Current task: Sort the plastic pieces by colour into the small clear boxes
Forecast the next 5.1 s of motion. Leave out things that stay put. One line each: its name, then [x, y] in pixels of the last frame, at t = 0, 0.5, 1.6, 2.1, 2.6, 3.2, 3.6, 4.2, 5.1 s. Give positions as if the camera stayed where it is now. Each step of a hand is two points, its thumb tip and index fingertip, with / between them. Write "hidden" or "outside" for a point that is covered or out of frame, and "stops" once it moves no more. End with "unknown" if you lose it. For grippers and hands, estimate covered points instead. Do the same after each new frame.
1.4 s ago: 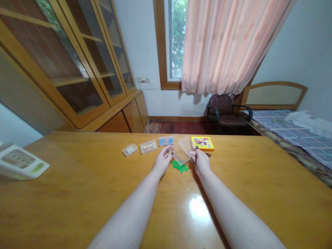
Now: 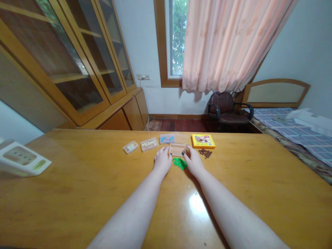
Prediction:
left hand: [170, 154]/[170, 147] [170, 155]/[172, 153] [175, 160]/[174, 160] [174, 160]/[173, 161] [172, 153]/[173, 152] [175, 160]/[176, 159] [175, 160]/[176, 160] [175, 160]/[177, 160] [175, 156]/[176, 156]
right hand: [184, 154]/[185, 146] [185, 156]/[183, 154] [182, 157]/[182, 160] [182, 160]/[181, 162] [180, 161]/[180, 162] [181, 159]/[179, 159] [185, 152]/[184, 152] [188, 148]/[187, 148] [183, 156]/[182, 157]

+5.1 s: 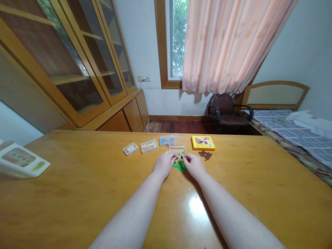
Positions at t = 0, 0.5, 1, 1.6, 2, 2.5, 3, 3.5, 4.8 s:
left hand: [175, 158]/[176, 158] [172, 155]/[174, 152] [171, 160]/[171, 162] [171, 161]/[172, 162] [173, 163]/[172, 163] [173, 162]/[172, 163] [172, 155]/[172, 153] [175, 162]/[176, 162] [172, 155]/[173, 154]

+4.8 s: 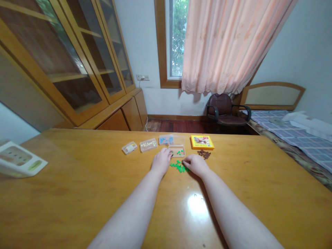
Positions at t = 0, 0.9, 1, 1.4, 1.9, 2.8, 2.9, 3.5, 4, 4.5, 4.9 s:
left hand: [172, 154]/[172, 153] [177, 162]/[179, 161] [178, 161]/[179, 161] [176, 162]/[178, 161] [170, 162]/[171, 162] [175, 161]/[175, 162] [174, 158]/[175, 159] [176, 163]/[178, 163] [176, 163]/[175, 165] [171, 157]/[173, 157] [171, 162]/[172, 163]
right hand: [184, 162]/[184, 164] [187, 152]/[186, 152] [186, 153]/[184, 153] [183, 160]/[181, 160] [182, 162]/[180, 163] [187, 153]/[184, 151] [188, 152]/[186, 150] [182, 163]/[179, 164] [181, 165]/[180, 167] [182, 162]/[182, 165] [183, 166]/[179, 166]

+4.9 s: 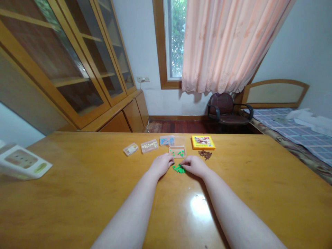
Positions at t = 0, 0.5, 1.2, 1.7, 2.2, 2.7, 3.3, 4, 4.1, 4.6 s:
small green plastic piece: hidden hidden hidden hidden hidden hidden [186, 168] [187, 165] [187, 162] [197, 167]
left hand: [172, 163]/[173, 163] [172, 154]/[173, 152] [173, 160]/[177, 159] [174, 160]/[177, 160] [174, 159]/[177, 159] [172, 160]/[173, 160] [171, 167]/[173, 167] [173, 158]/[175, 157] [173, 161]/[175, 160] [173, 164]/[175, 164]
right hand: [184, 166]/[180, 167] [183, 158]/[183, 159] [187, 154]/[185, 153] [193, 153]/[191, 156] [178, 182]/[188, 167] [191, 163]/[189, 163] [189, 170]/[185, 168] [188, 166]/[186, 165] [188, 163]/[187, 161] [197, 153]/[195, 153]

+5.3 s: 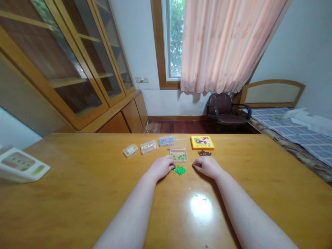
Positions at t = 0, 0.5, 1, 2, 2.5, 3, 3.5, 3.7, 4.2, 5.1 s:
small green plastic piece: hidden [171, 162] [161, 176] [170, 155] hidden hidden hidden hidden hidden hidden
left hand: [173, 167]/[175, 168] [172, 158]/[173, 158] [162, 166]/[161, 165] [169, 157]/[169, 155] [173, 170]/[174, 168] [174, 166]/[174, 167] [177, 167]/[180, 164] [176, 166]/[180, 165] [174, 166]/[175, 167] [179, 166]/[180, 166]
right hand: [196, 166]/[194, 168] [197, 166]/[196, 169] [193, 161]/[191, 162] [190, 172]/[188, 173] [189, 168]/[188, 170] [189, 157]/[185, 156] [186, 168]/[179, 164] [188, 168]/[181, 165] [187, 166]/[187, 168] [186, 166]/[185, 168]

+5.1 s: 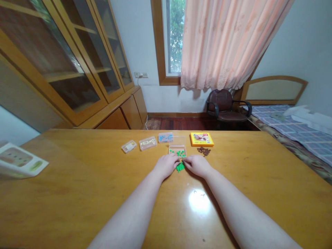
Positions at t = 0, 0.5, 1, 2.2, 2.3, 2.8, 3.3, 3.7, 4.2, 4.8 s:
left hand: [178, 163]/[179, 163] [174, 155]/[176, 152] [176, 163]/[175, 163] [170, 151]/[170, 151] [170, 152]/[171, 151] [178, 164]/[182, 163] [176, 163]/[177, 163] [176, 159]/[177, 159] [177, 161]/[178, 161] [177, 170]/[177, 168]
right hand: [185, 163]/[184, 164] [185, 162]/[186, 164] [187, 160]/[187, 160] [186, 160]/[183, 157] [186, 163]/[181, 162] [186, 164]/[182, 163] [185, 162]/[186, 164] [185, 162]/[186, 164] [187, 162]/[187, 164] [186, 157]/[185, 156]

